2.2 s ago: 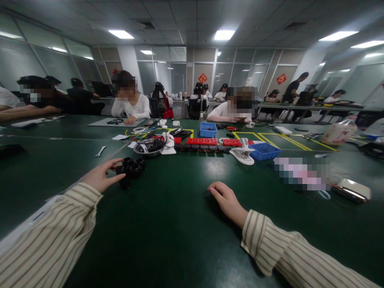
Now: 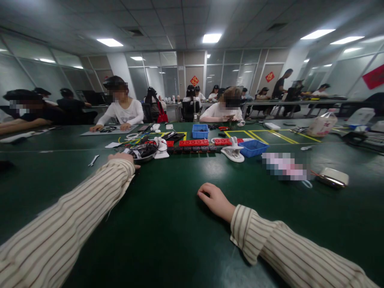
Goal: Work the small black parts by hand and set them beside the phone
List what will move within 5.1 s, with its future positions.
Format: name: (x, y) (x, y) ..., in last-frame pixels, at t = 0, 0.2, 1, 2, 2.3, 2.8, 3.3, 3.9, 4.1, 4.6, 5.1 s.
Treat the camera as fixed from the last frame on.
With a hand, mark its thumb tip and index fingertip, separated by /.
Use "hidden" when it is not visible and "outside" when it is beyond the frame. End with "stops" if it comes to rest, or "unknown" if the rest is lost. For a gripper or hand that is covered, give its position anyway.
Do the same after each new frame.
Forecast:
round black plastic part: hidden hidden hidden (198, 207) (200, 205) (198, 210) (199, 212) (194, 212) (193, 212) (191, 211) (198, 213)
right hand: (199, 193)/(199, 197) (199, 194)/(199, 197) (200, 190)/(199, 192) (200, 196)/(201, 199) (193, 208)/(201, 198) (193, 215)/(199, 206) (196, 214)/(197, 207) (194, 216)/(193, 209) (194, 217)/(192, 212) (203, 229)/(195, 225) (193, 216)/(197, 208)

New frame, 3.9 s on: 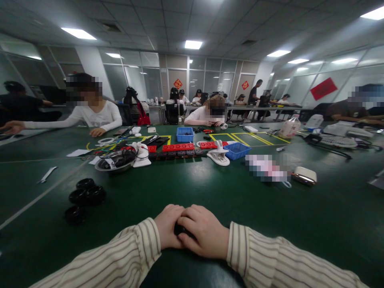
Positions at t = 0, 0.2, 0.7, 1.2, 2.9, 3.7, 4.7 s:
left hand: (186, 241)/(187, 223) (185, 243)/(187, 225) (187, 249)/(189, 227) (192, 247)/(188, 225) (187, 257)/(192, 221) (181, 249)/(184, 233) (184, 252)/(191, 231)
right hand: (181, 238)/(179, 228) (181, 239)/(179, 231) (192, 254)/(183, 249) (180, 238)/(184, 226) (187, 246)/(180, 230) (190, 248)/(182, 248) (190, 251)/(181, 250)

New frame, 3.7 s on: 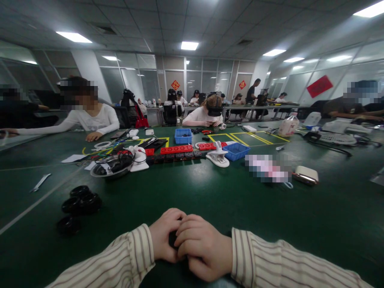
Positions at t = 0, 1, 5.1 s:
right hand: (190, 260)/(181, 261) (190, 264)/(180, 263) (265, 170)/(282, 159)

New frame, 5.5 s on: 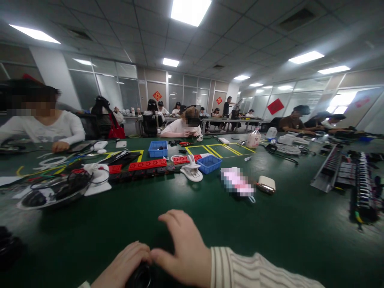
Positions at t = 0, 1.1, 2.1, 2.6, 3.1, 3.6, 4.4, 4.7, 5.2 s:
round black plastic part: (140, 275) outside outside outside outside outside outside outside outside
left hand: outside/(149, 265) outside/(147, 273) outside outside/(142, 275) outside outside/(144, 271) outside/(146, 265) outside/(140, 274) outside/(145, 283)
right hand: (151, 253)/(161, 219) outside/(129, 286) outside outside outside outside/(126, 284) outside outside/(133, 272) outside

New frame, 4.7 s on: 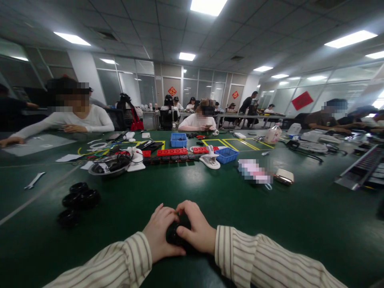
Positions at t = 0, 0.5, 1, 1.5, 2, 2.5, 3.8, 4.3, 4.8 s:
round black plastic part: (178, 231) (167, 237) (178, 237) (168, 239) (178, 236) (168, 242) (175, 249) (172, 242) (176, 242)
left hand: (183, 255)/(178, 224) (174, 256)/(182, 229) (183, 264)/(183, 222) (173, 259)/(181, 238) (182, 268)/(181, 222) (174, 259)/(183, 231) (176, 268)/(187, 223) (176, 257)/(184, 233) (178, 264)/(186, 219)
right hand: (176, 232)/(177, 217) (177, 260)/(167, 258) (176, 241)/(175, 224) (178, 259)/(169, 256) (184, 236)/(174, 217) (177, 264)/(169, 260) (171, 273)/(163, 244) (173, 255)/(168, 242) (170, 263)/(168, 235)

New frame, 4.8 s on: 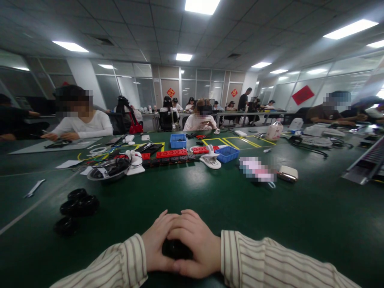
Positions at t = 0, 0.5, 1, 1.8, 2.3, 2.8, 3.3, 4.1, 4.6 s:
round black plastic part: (176, 248) (176, 245) (177, 249) (170, 244) (176, 243) (164, 239) (170, 235) (169, 240) (171, 235)
left hand: (180, 271)/(187, 223) (176, 260)/(184, 237) (180, 274)/(187, 224) (177, 262)/(184, 238) (182, 270)/(185, 224) (170, 254)/(174, 238) (175, 254)/(176, 221) (176, 257)/(177, 231) (174, 254)/(175, 230)
right hand: (170, 272)/(168, 241) (173, 256)/(173, 240) (175, 271)/(166, 243) (181, 262)/(172, 259) (169, 262)/(169, 234) (171, 245)/(163, 243) (164, 247)/(160, 228) (168, 248)/(159, 240) (165, 241)/(165, 233)

